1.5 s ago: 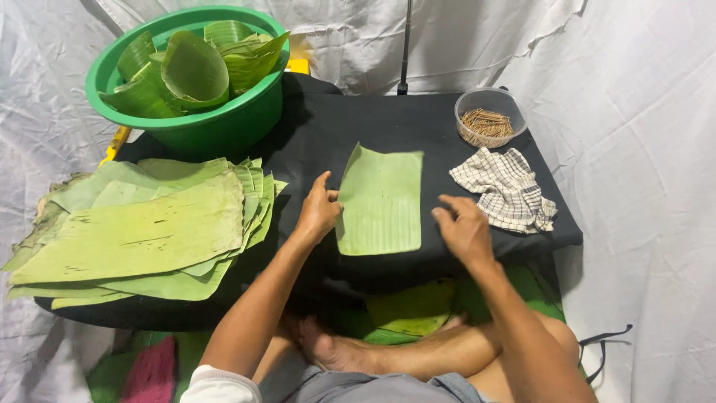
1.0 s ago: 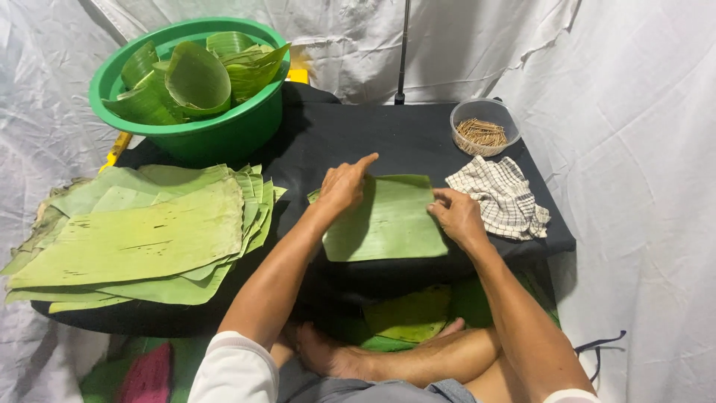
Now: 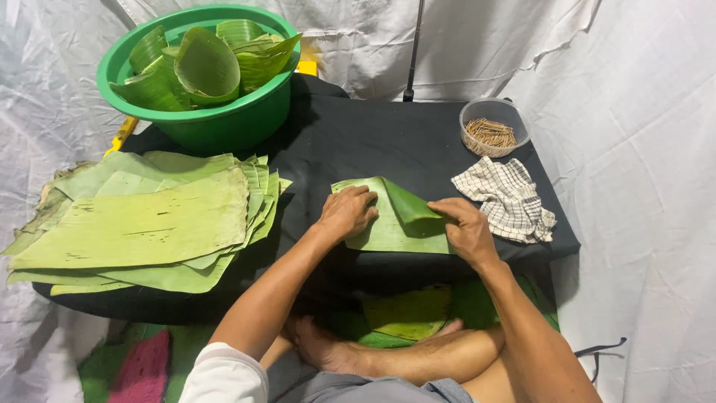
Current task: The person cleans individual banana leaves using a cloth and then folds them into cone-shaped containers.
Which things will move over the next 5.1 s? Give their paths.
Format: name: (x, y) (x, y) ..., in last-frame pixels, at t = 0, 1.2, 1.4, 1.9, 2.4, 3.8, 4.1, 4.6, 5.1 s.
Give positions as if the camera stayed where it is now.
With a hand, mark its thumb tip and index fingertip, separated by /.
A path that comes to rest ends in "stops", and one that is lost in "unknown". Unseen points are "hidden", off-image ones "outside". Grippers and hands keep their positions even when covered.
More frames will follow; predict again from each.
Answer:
small green banana leaf: (396, 216) (394, 219) (394, 219) (400, 224) (439, 237) (421, 212) (421, 215) (417, 214) (409, 213)
left hand: (376, 209)/(377, 195) (384, 199)/(391, 193) (384, 199)/(389, 194) (371, 209)/(384, 195) (405, 243)/(420, 236) (407, 208)/(390, 149) (412, 220)/(417, 159) (420, 223)/(419, 182) (411, 221)/(402, 202)
right hand: (450, 221)/(428, 205) (448, 223)/(434, 229) (450, 208)/(435, 218) (430, 230)/(426, 231) (471, 221)/(459, 216) (419, 242)/(414, 237) (411, 245)/(410, 232) (404, 252)/(406, 216) (432, 219)/(410, 218)

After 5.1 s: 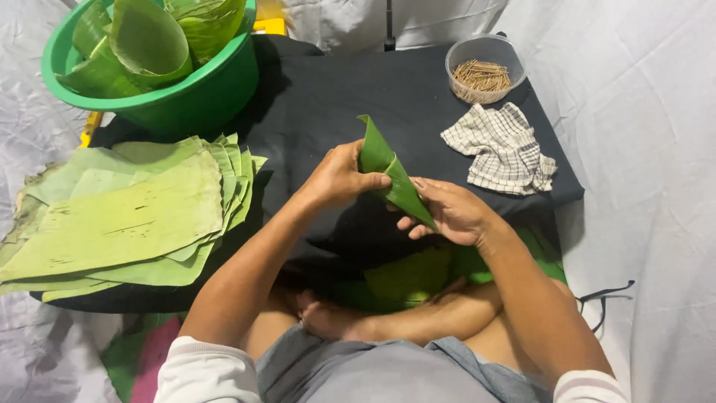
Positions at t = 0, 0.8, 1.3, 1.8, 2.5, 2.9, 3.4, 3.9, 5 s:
small green banana leaf: (392, 176) (403, 135) (416, 118) (413, 126) (389, 125) (366, 147) (361, 161) (354, 171) (360, 163)
thin wooden toothpick: hidden hidden hidden hidden hidden (386, 162) (378, 175) (379, 182) (374, 178)
left hand: (393, 185)/(382, 165) (402, 144)/(395, 132) (417, 125)/(408, 116) (415, 132)/(408, 125) (394, 132)/(385, 127) (377, 158)/(368, 150) (372, 174)/(364, 168) (370, 178)/(356, 180) (362, 164)/(353, 165)
right hand: (417, 180)/(396, 181) (451, 134)/(448, 118) (481, 86)/(473, 83) (476, 83)/(476, 82) (427, 129)/(424, 120) (398, 161)/(397, 153) (385, 174)/(390, 166) (382, 180)/(391, 175) (379, 179)/(390, 172)

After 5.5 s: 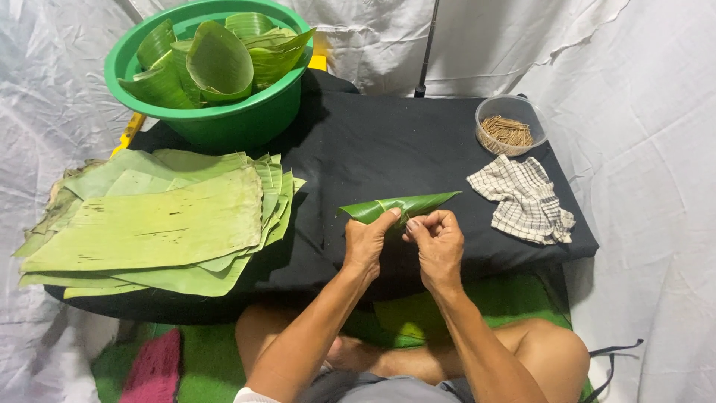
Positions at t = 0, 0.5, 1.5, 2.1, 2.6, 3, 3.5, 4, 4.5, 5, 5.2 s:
small green banana leaf: (395, 207) (390, 207) (391, 184) (412, 220) (422, 237) (401, 238) (393, 245) (393, 199) (416, 190) (335, 143) (254, 88)
left hand: (398, 212)/(387, 208) (395, 211)/(381, 203) (417, 226)/(403, 201) (394, 226)/(395, 190) (397, 229)/(406, 204) (401, 238)/(403, 209) (401, 243)/(403, 213) (400, 237)/(393, 205) (412, 234)/(395, 196) (324, 190)/(289, 133) (248, 137)/(185, 64)
right hand: (411, 220)/(424, 222) (413, 216)/(434, 215) (426, 232)/(429, 221) (416, 240)/(423, 211) (417, 243)/(423, 207) (412, 238)/(416, 216) (410, 243)/(414, 223) (404, 239)/(412, 218) (410, 232)/(416, 216) (337, 183)/(343, 150) (270, 135)/(267, 101)

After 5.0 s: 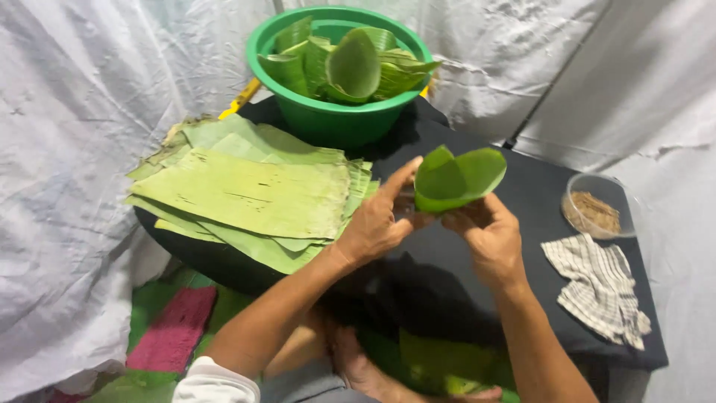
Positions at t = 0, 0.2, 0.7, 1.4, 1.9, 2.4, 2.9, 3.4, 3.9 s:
small green banana leaf: (453, 181) (405, 114) (308, 14) (301, 56) (301, 56) (301, 56) (301, 56) hidden hidden
long yellow-green banana leaf with dark marks: (248, 193) (248, 193) (248, 193) (248, 193) (248, 193) (265, 191) (267, 186) (389, 207) (481, 253)
left hand: (435, 222)/(420, 161) (387, 155)/(368, 83) (294, 59)/outside (291, 74)/(290, 68) (217, 137)/(212, 114) (205, 172)/(186, 148) (195, 149)/(199, 147) (312, 159)/(320, 130) (402, 218)/(414, 210)
right hand: (441, 218)/(455, 189) (399, 158)/(408, 127) (321, 56)/(328, 22) (328, 86)/(340, 50) (354, 171)/(364, 152) (341, 184)/(356, 173) (359, 175)/(356, 166) (480, 200)/(484, 197) (556, 244)/(568, 242)

